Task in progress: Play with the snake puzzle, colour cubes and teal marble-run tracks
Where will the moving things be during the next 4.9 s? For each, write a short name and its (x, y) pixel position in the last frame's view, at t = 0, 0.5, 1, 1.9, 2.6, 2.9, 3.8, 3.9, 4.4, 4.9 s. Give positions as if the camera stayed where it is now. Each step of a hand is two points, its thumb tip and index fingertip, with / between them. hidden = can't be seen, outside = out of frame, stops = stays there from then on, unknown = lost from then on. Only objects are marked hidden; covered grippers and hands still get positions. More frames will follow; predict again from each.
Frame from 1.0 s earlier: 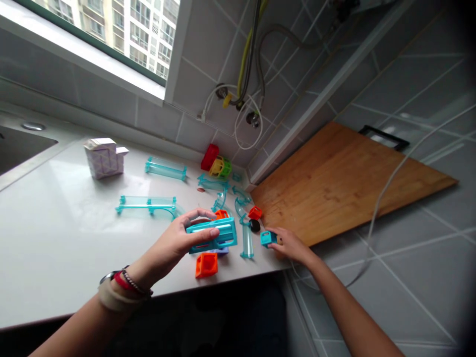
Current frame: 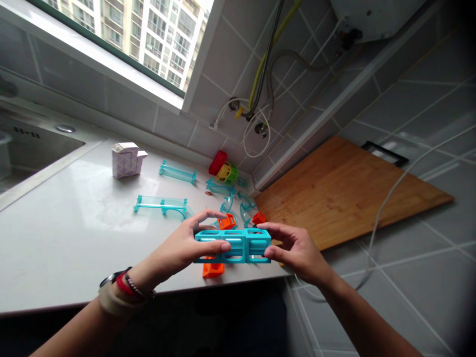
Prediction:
teal two-cube block: (221, 246) (224, 247) (215, 188) (209, 164) stops
single teal cube: (258, 246) (261, 247) (233, 174) (213, 154) stops
left hand: (233, 243)/(227, 220) (233, 245)/(228, 226) (198, 207)/(183, 188) (188, 202)/(190, 206) (190, 205)/(192, 209) (190, 205)/(193, 209) (190, 204)/(193, 211) stops
right hand: (264, 251)/(257, 230) (266, 251)/(257, 227) (233, 179)/(229, 164) (211, 155)/(211, 150) (213, 157)/(213, 152) (212, 157)/(213, 152) (210, 164)/(210, 150) (212, 163)/(211, 152) (213, 159)/(216, 155) (210, 158)/(212, 145)

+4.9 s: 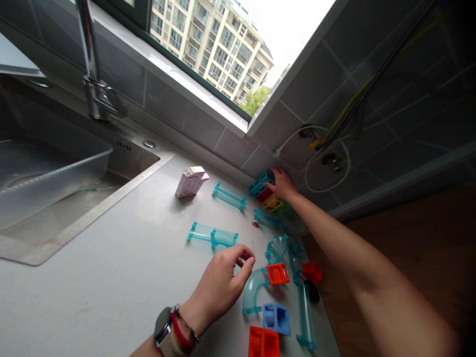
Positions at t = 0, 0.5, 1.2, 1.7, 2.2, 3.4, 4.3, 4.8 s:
straight clear teal track: (212, 236) (212, 236) (212, 236) (217, 232) (237, 298) outside outside outside
straight clear teal track: (305, 312) (305, 312) (305, 312) (307, 313) (326, 310) outside outside outside
left hand: (254, 258)/(257, 265) (254, 261)/(256, 266) (241, 271)/(243, 264) (216, 239)/(215, 226) (258, 322)/(226, 283) outside unknown
right hand: (265, 184)/(269, 170) (321, 326)/(321, 313) (317, 340)/(313, 330) (307, 337)/(314, 334) (346, 352)/(333, 355) unknown

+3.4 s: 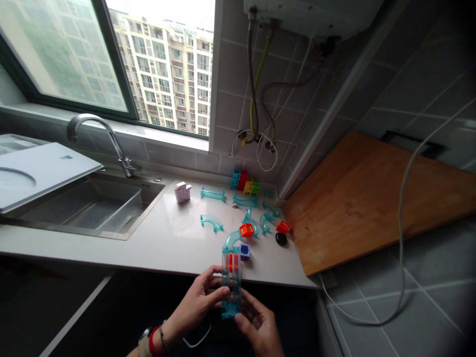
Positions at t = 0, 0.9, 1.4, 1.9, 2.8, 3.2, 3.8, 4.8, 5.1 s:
straight clear teal track: (229, 283) (212, 299) (215, 324) (209, 305) (211, 203) stops
straight clear teal track: (235, 290) (211, 302) (215, 327) (208, 308) (210, 205) (214, 204) stops
left hand: (230, 288)/(228, 275) (202, 302)/(210, 279) unknown
right hand: (239, 319)/(235, 289) (226, 336)/(228, 296) (233, 348)/(233, 310) (232, 319)/(232, 289) (264, 249)/(265, 243) stops

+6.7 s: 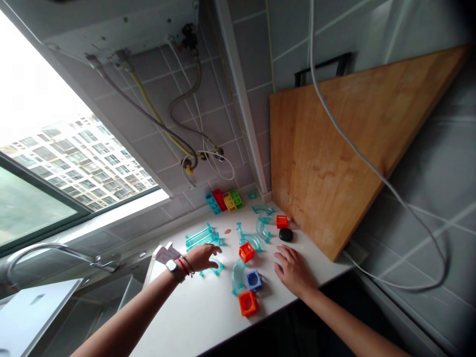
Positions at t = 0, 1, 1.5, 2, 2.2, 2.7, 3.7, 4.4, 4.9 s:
curved clear teal track: (243, 236) (234, 238) (204, 265) outside outside (230, 283) (231, 294) (220, 269) (208, 262)
curved clear teal track: (237, 275) (237, 275) (237, 275) (237, 275) (237, 275) (237, 275) (237, 277) (226, 257) (223, 251)
orange cube: (248, 303) (248, 303) (248, 303) (248, 303) (248, 303) (248, 304) (249, 273) (252, 251) (252, 251)
periwinkle blue cube: (254, 281) (254, 281) (254, 281) (254, 281) (254, 281) (254, 279) (270, 247) (271, 239) (271, 239)
left hand: (219, 265)/(222, 252) (225, 227)/(230, 231) (190, 260)/(199, 260) outside outside (236, 276)/(235, 276) (237, 283)/(237, 285) (222, 263)/(226, 256) (197, 258)/(213, 259)
right hand: (278, 263)/(273, 256) (278, 262)/(274, 257) (279, 262)/(274, 257) (277, 261)/(276, 258) (277, 264)/(276, 259) (242, 314)/(240, 291) (248, 280)/(241, 265) (223, 256)/(219, 255) (225, 249)/(219, 247)

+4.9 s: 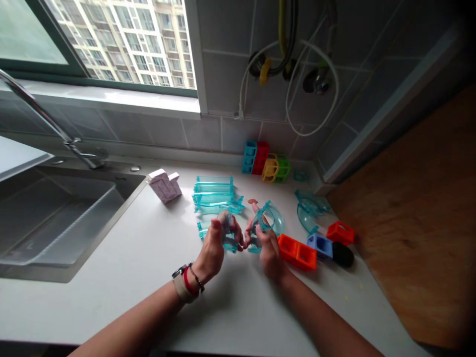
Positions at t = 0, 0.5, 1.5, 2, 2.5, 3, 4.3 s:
curved clear teal track: (229, 232) (240, 223) (227, 221) (227, 218) (233, 224) (242, 228) (250, 237)
curved clear teal track: (257, 228) (259, 227) (259, 227) (246, 239) (250, 234) (251, 230) (261, 229)
left hand: (217, 217)/(235, 231) (247, 228)/(250, 218) (221, 204)/(233, 213) (220, 201)/(237, 210) (235, 211)/(242, 218) (241, 218)/(251, 220) (264, 267)/(259, 225)
right hand: (258, 225)/(247, 217) (261, 227)/(256, 206) (255, 232)/(256, 218) (249, 239)/(250, 217) (251, 233)/(255, 222) (253, 233)/(257, 224) (276, 226)/(262, 213)

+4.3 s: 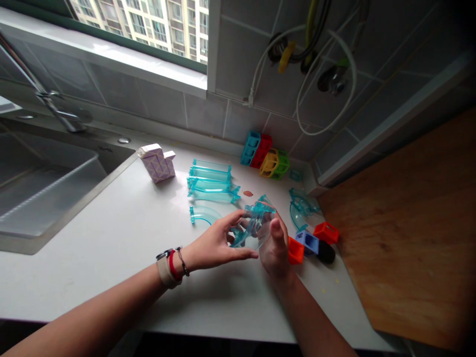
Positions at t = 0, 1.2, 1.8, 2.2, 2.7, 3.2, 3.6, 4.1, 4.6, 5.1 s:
curved clear teal track: (245, 226) (256, 210) (254, 207) (242, 207) (246, 206) (251, 207) (258, 219) (261, 227) (252, 174) (246, 181)
curved clear teal track: (256, 220) (259, 218) (256, 216) (243, 216) (247, 214) (252, 216) (259, 229) (264, 234) (256, 177) (249, 184)
left hand: (256, 257)/(255, 216) (233, 204)/(244, 211) (222, 199)/(240, 202) (211, 191)/(228, 189) (216, 191)/(231, 194) (220, 195)/(238, 199) (231, 205)/(246, 212) (240, 216)/(252, 219) (265, 273)/(262, 272) (263, 269)/(262, 270)
right hand: (274, 218)/(260, 205) (293, 204)/(271, 196) (296, 206)/(270, 201) (283, 215)/(260, 212) (283, 211)/(262, 209) (288, 209)/(265, 205) (295, 206)/(265, 204) (268, 243)/(258, 218) (257, 181)/(253, 172) (248, 186)/(245, 176)

